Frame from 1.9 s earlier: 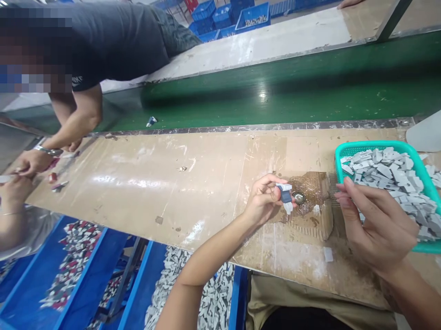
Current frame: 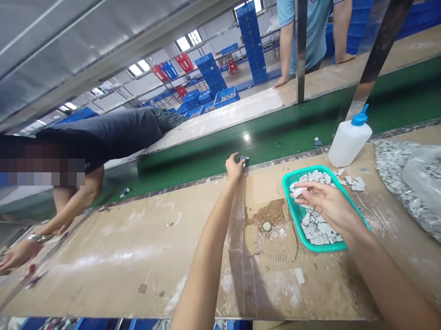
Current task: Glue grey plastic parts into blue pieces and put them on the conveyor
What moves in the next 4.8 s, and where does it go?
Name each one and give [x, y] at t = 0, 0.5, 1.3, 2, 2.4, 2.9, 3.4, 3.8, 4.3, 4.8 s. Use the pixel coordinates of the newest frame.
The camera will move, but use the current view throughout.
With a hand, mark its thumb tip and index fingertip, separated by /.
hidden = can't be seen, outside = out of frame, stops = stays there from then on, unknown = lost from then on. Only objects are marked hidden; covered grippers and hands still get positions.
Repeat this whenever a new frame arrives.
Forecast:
blue plastic piece: [243, 160] [199, 176] stops
blue plastic piece: [318, 142] [318, 142] [318, 142] [318, 142] [318, 142] [257, 156] [245, 168] [232, 212] [249, 223] [251, 225]
small grey plastic part: [299, 192] [279, 208] [261, 226] [261, 226] [257, 224] [260, 222] [262, 221] [262, 220] [261, 217] [259, 223]
left hand: [245, 158]/[241, 152] [281, 214]/[278, 211] [235, 194]/[242, 197] [237, 193]/[243, 198] [236, 193]/[240, 195] [268, 154]/[262, 155] [255, 164]/[255, 163] [246, 209]/[244, 205] [263, 228]/[259, 217] [265, 231]/[260, 221]
right hand: [301, 189]/[295, 187] [278, 211]/[277, 210] [264, 232]/[266, 230] [267, 234]/[264, 230] [267, 229]/[256, 225] [271, 227]/[259, 224] [273, 226]/[262, 226] [272, 223]/[258, 221] [274, 220]/[258, 216] [278, 225]/[253, 221]

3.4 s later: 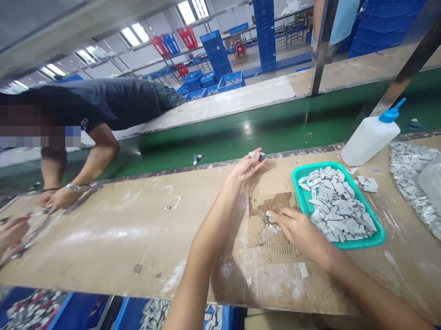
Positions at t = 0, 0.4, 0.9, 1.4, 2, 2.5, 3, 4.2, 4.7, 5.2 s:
blue plastic piece: [259, 156] [248, 200] [261, 214] [263, 217] [262, 218] [261, 218] [260, 221] [246, 156] [243, 153] [229, 153]
small grey plastic part: [269, 214] [270, 212] [273, 209] [269, 215] [269, 214] [266, 215] [265, 222] hidden hidden hidden
small grey plastic part: hidden hidden hidden hidden hidden hidden hidden [317, 202] [309, 203] [300, 204]
left hand: [265, 154]/[264, 153] [253, 200]/[251, 196] [272, 220]/[268, 209] [275, 224]/[269, 213] [275, 224]/[271, 211] [273, 223]/[267, 213] [264, 218]/[265, 216] [249, 157]/[244, 154] [247, 156]/[246, 153] [241, 188]/[244, 186]
right hand: [280, 220]/[268, 219] [281, 217]/[266, 213] [287, 213]/[272, 208] [289, 219]/[266, 213] [288, 220]/[263, 214] [286, 222]/[261, 216] [279, 223]/[273, 209] [318, 200]/[313, 197] [316, 200]/[314, 204] [298, 206]/[295, 200]

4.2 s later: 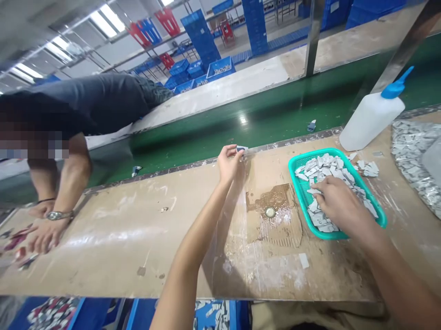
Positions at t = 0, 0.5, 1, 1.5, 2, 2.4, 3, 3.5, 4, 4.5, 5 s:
blue plastic piece: [240, 149] [237, 146] [222, 147] stops
blue plastic piece: [312, 126] [312, 126] [312, 126] [312, 126] [312, 126] [312, 126] [312, 126] [240, 143] [229, 162] [256, 210] [268, 218]
small grey plastic part: [315, 192] [307, 194] [296, 196] [270, 209] [264, 212] [263, 213] [261, 212] [260, 209] [264, 209] [268, 203] [259, 217]
left hand: [242, 150]/[236, 147] [240, 149]/[239, 146] [235, 184]/[238, 181] [235, 186]/[240, 182] [235, 186]/[240, 182] [237, 186]/[241, 183] [239, 184]/[241, 181] [245, 142]/[239, 145] [234, 162]/[235, 161] [263, 219]/[258, 207] [268, 229]/[263, 215]
right hand: [316, 190]/[311, 187] [314, 190]/[312, 194] [295, 199]/[291, 193] [276, 209]/[269, 204] [271, 217]/[265, 214] [271, 219]/[266, 216] [272, 218]/[260, 216] [272, 214]/[263, 214] [275, 214]/[262, 213] [276, 206]/[267, 201] [276, 218]/[257, 216]

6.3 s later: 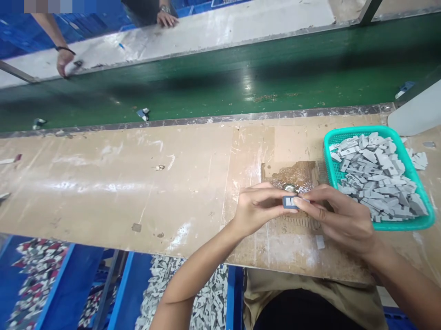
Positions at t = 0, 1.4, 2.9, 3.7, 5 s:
blue plastic piece: [290, 203] [270, 143] [216, 108] stops
blue plastic piece: [405, 89] [405, 89] [405, 89] [405, 89] [280, 83]
small grey plastic part: hidden hidden [297, 188] [286, 190] [292, 183]
left hand: [296, 212]/[298, 196] [275, 143]/[264, 137] [292, 183]/[293, 173] [258, 148]/[260, 154] [274, 97]/[275, 91]
right hand: [314, 208]/[301, 202] [365, 175]/[354, 169] [304, 195]/[296, 185] [294, 198]/[288, 191] [307, 194]/[288, 188]

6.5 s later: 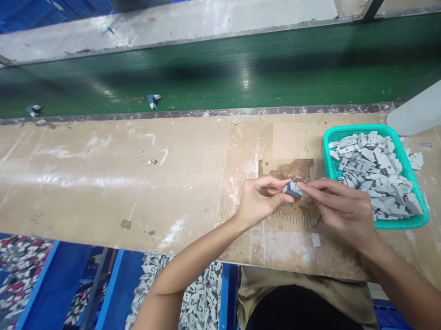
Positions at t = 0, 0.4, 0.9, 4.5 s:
small grey plastic part: [294, 186] [289, 186] [281, 182] hidden
left hand: [300, 200]/[292, 187] [296, 195]/[288, 185] [281, 185]/[276, 168] [186, 294]/[194, 294]
right hand: [317, 193]/[295, 191] [311, 198]/[287, 194] [336, 188]/[358, 168] outside/[432, 132]

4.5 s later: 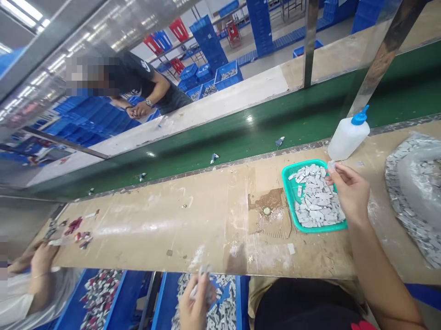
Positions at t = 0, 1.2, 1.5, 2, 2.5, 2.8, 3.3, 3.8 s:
blue plastic piece: [280, 141] [256, 144] [244, 178] [233, 186] [240, 185] [239, 187] [235, 195] [247, 202]
small grey plastic part: [331, 167] [318, 172] [273, 200] [260, 208] [260, 209] [260, 208] [259, 207] [260, 202]
left hand: [203, 278]/[209, 286] [260, 147]/[258, 145] [246, 177]/[247, 170] [239, 186]/[239, 177] [244, 185]/[248, 180] [244, 186]/[248, 183] [246, 196]/[247, 191] [262, 207]/[262, 200]
right hand: [327, 169]/[329, 164] [319, 175]/[320, 171] [277, 203]/[272, 195] [265, 213]/[260, 213] [264, 213]/[262, 214] [266, 213]/[260, 212] [266, 211]/[259, 208] [269, 205]/[257, 200]

